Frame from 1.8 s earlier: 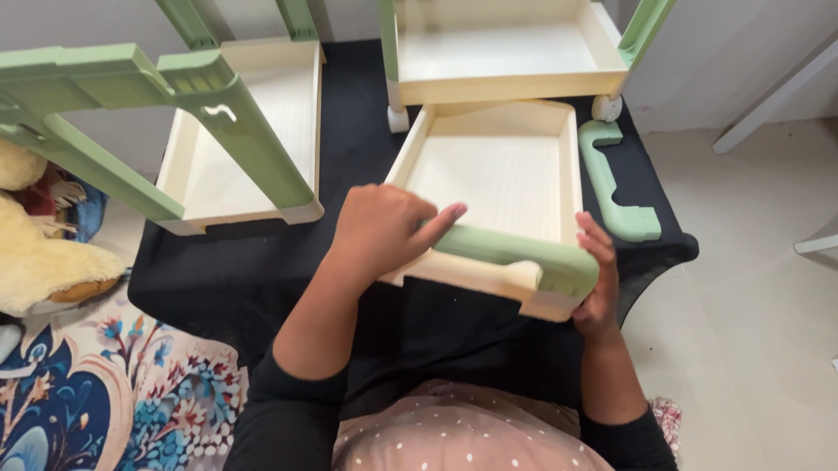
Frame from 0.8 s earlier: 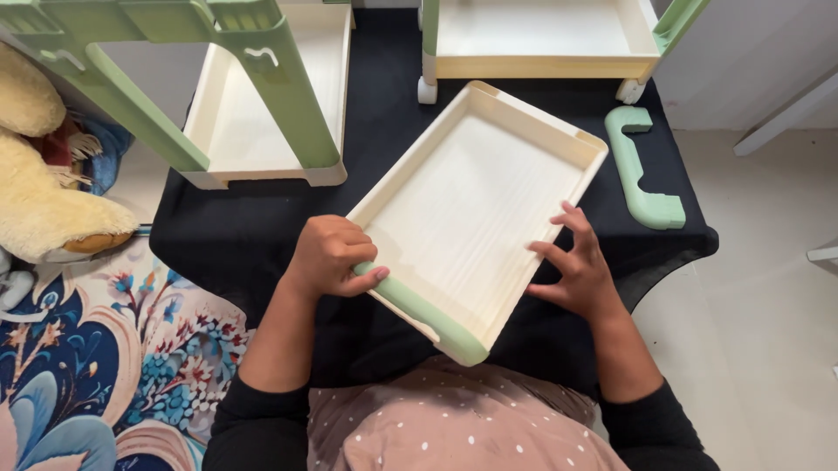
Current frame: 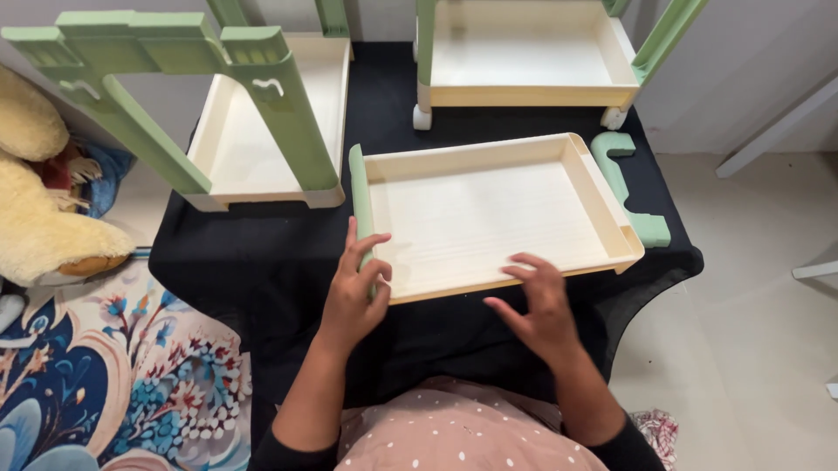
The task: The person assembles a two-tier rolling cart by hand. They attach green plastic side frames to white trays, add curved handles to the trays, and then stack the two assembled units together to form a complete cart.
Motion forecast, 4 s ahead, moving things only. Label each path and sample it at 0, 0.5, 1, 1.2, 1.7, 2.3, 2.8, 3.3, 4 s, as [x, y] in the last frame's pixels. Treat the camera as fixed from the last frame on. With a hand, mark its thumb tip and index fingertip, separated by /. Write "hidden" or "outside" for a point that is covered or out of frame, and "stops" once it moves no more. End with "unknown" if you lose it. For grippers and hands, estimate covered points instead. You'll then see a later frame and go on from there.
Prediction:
white tray with green handle: [491, 216] [485, 206] [476, 221] [473, 227] [477, 215] [474, 211] [474, 206] [490, 224] [476, 239]
curved green handle: [615, 187] [613, 189] [627, 184] [680, 184] [628, 171] [617, 174] [620, 176] [624, 187] [619, 192]
left hand: [381, 279]/[381, 277] [410, 267]/[416, 253] [503, 279]/[486, 263] [497, 286]/[467, 284] [501, 278]/[471, 278] [507, 275]/[473, 279] [553, 170]/[555, 166] [590, 139]/[619, 129] [583, 143]/[600, 133]
right hand: [491, 301]/[510, 274] [641, 244]/[632, 215] [625, 240]/[620, 227] [681, 229]/[674, 213] [660, 213]/[649, 194] [648, 214]/[638, 196] [644, 216]/[637, 199] [657, 230]/[647, 210] [652, 232]/[638, 215]

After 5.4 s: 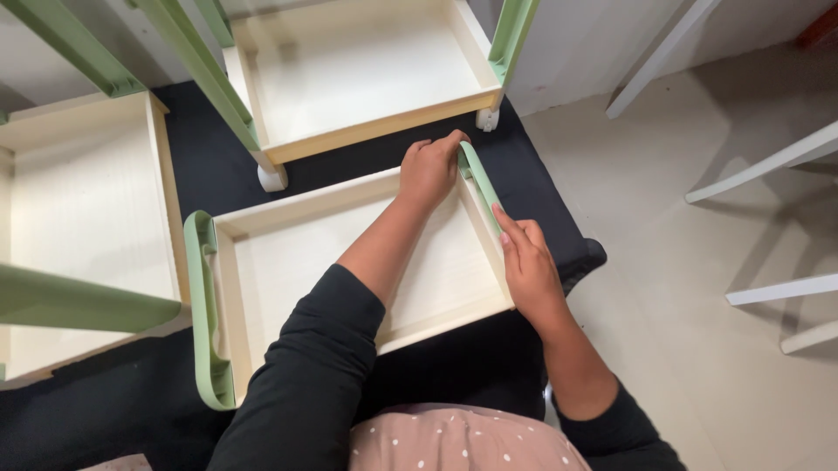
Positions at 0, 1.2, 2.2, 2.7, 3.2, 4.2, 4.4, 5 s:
white tray with green handle: [367, 275] [357, 264] [330, 293] [330, 293] [357, 270] [461, 272] [482, 240] [10, 95]
curved green handle: [487, 196] [426, 214] [393, 255] [373, 281] [426, 227] [521, 157] [541, 73] hidden
wheelless tray with green side frames: [79, 235] [79, 235] [85, 275] [40, 298] stops
left hand: [457, 149]/[465, 144] outside outside outside [226, 383]/[225, 375] [317, 360]/[313, 314] [305, 388]/[283, 344] outside
right hand: [505, 236]/[496, 209] [459, 237]/[458, 225] [146, 299]/[117, 260] [204, 350]/[176, 279] [273, 400]/[283, 375] [469, 429]/[490, 409] [491, 416]/[524, 404] [298, 273]/[343, 188]

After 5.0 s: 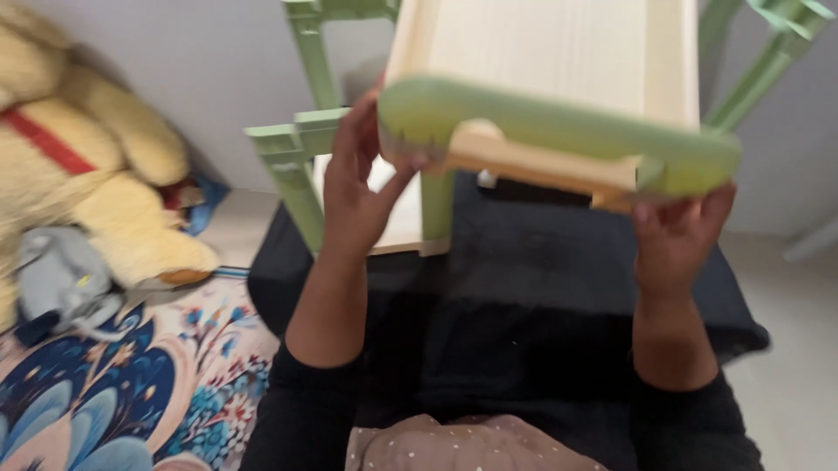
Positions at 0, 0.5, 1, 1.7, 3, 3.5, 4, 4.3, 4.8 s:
white tray with green handle: [550, 59] [352, 27] [341, 11] [341, 12] [341, 23] [334, 15] [341, 33] [345, 25] [308, 15]
wheelless tray with green side frames: [373, 196] [373, 196] [373, 196] [373, 196] [373, 196] [373, 196] [373, 196] [373, 196] [339, 188]
left hand: [426, 160]/[379, 91] [258, 96]/[209, 49] [265, 97]/[225, 58] [265, 94]/[225, 55] [208, 93]/[238, 88] [173, 92]/[238, 88] [207, 111]/[246, 92] [299, 204]/[262, 178] [293, 240]/[249, 214]
right hand: [640, 207]/[703, 162] [454, 96]/[471, 57] [444, 93]/[451, 49] [448, 89]/[452, 46] [445, 102]/[460, 76] [460, 104]/[461, 70] [449, 114]/[463, 77] [457, 183]/[464, 147] [416, 229]/[416, 199]

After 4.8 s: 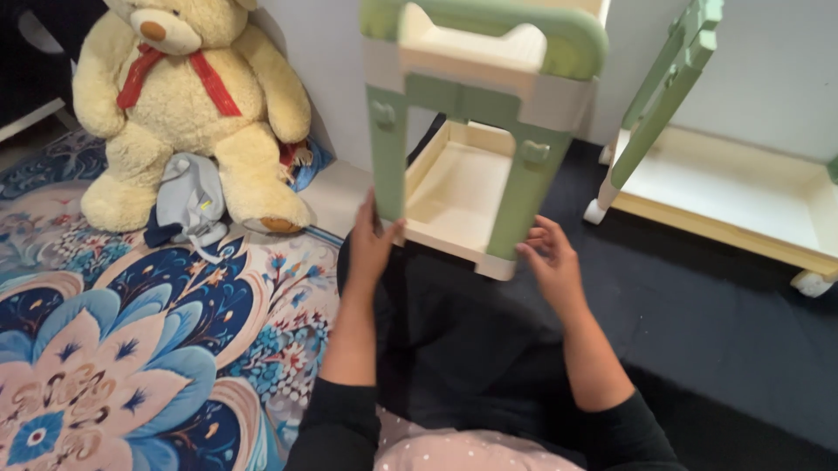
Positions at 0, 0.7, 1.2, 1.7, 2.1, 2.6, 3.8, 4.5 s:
white tray with green handle: [491, 26] [486, 78] [486, 100] [503, 89] [511, 82] [569, 83] [536, 81] [538, 76]
curved green handle: hidden hidden hidden [684, 56] [723, 76] [720, 96] [640, 78] [542, 45]
wheelless tray with green side frames: [458, 190] [447, 206] [457, 217] [457, 217] [482, 218] [500, 213] [497, 208] [495, 203]
left hand: [402, 225]/[372, 190] [473, 274]/[418, 236] [392, 280]/[362, 237] [450, 291]/[448, 266] [425, 251]/[433, 244] [475, 252]/[481, 226] [420, 237]/[419, 220] [425, 147]/[385, 103]
right hand: [520, 250]/[530, 221] [476, 284]/[479, 256] [580, 237]/[604, 214] [616, 181]/[576, 172] [613, 250]/[608, 226] [571, 267]/[595, 255] [565, 241]/[576, 222] [611, 172]/[655, 130]

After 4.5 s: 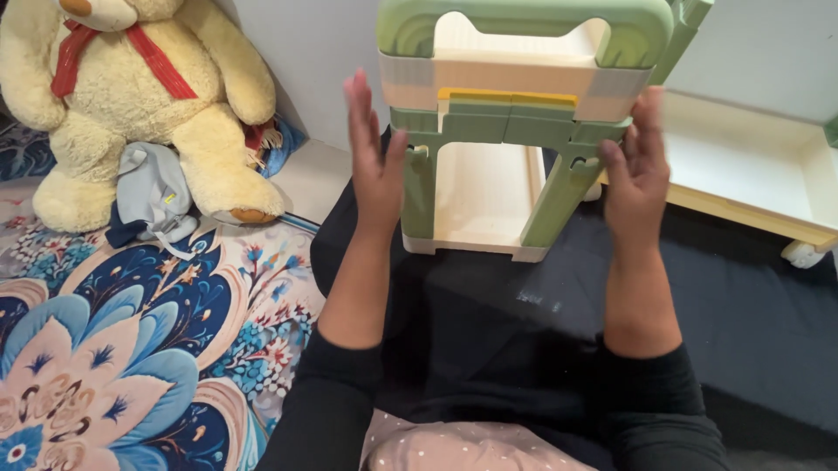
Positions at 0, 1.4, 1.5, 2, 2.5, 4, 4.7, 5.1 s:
white tray with green handle: [521, 46] [503, 3] outside outside outside [522, 3] stops
curved green handle: [524, 10] [512, 34] [510, 29] [513, 42] [512, 41] [503, 39] stops
wheelless tray with green side frames: [484, 190] [479, 177] [475, 168] [476, 171] [482, 180] [472, 191] stops
wheeled tray with green side frames: [740, 164] [740, 164] [740, 164] [740, 164] [740, 164] [773, 150] [750, 196] [718, 224]
left hand: [405, 133]/[356, 87] [392, 52]/[389, 28] [385, 50]/[391, 35] [343, 53]/[380, 58] [362, 56]/[390, 57] [623, 197]/[595, 159] [597, 171]/[600, 159] [620, 184]/[601, 149]
right hand: [604, 147]/[649, 99] [617, 85]/[635, 45] [623, 83]/[636, 42] [643, 100]/[637, 69] [626, 94]/[631, 65] [675, 216]/[712, 189] [735, 242]/[726, 241] [798, 294]/[784, 290]

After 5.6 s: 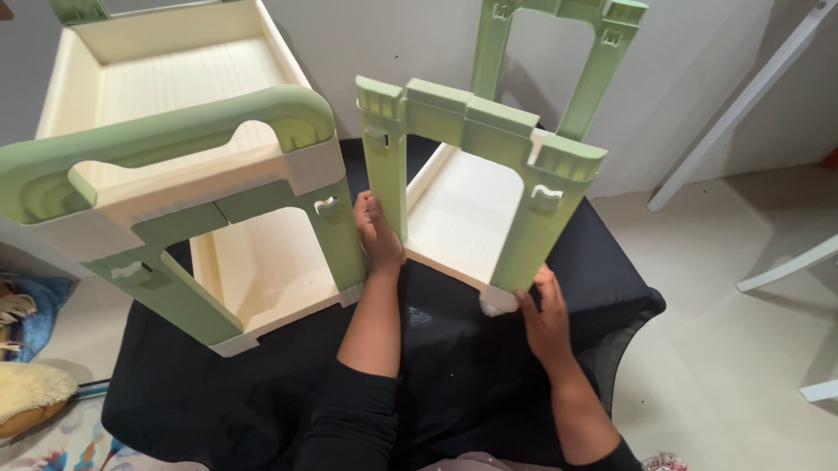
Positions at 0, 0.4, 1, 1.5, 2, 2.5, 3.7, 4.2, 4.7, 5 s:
curved green handle: [164, 135] [164, 135] [164, 135] [164, 135] [164, 135] [201, 126] hidden hidden hidden hidden
wheelless tray with green side frames: [262, 268] [262, 268] [262, 268] [262, 268] [262, 268] [274, 255] [399, 39] [596, 14] [594, 38] [591, 45]
wheeled tray with green side frames: [474, 209] [514, 204] [528, 192] [509, 196] stops
left hand: [370, 200]/[386, 199] [420, 210]/[436, 218] [444, 221]/[463, 212] [414, 236]/[394, 209] [214, 335]/[130, 344] [199, 324]/[195, 307] [206, 39]/outside outside [478, 18]/outside [480, 20]/outside
right hand: [518, 286]/[522, 272] [582, 269]/[578, 262] [601, 251]/[599, 241] [577, 262]/[596, 246] [348, 282]/[370, 235] [348, 279]/[357, 243] [565, 10]/outside [743, 37]/outside [739, 55]/outside [742, 53]/outside

